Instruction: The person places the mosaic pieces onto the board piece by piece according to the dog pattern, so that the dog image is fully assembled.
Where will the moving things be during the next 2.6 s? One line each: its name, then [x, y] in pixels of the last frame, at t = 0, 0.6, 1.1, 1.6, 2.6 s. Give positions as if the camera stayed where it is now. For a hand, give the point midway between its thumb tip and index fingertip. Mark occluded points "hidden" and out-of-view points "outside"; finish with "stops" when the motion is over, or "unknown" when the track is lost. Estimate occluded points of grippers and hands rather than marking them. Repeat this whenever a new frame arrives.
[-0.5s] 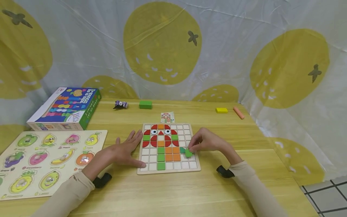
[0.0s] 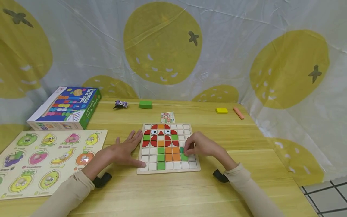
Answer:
green square mosaic tile: [215, 147] [215, 147] [214, 145] [214, 146] [192, 154]
right hand: [181, 155] [193, 145] [210, 146] [212, 148] [191, 151]

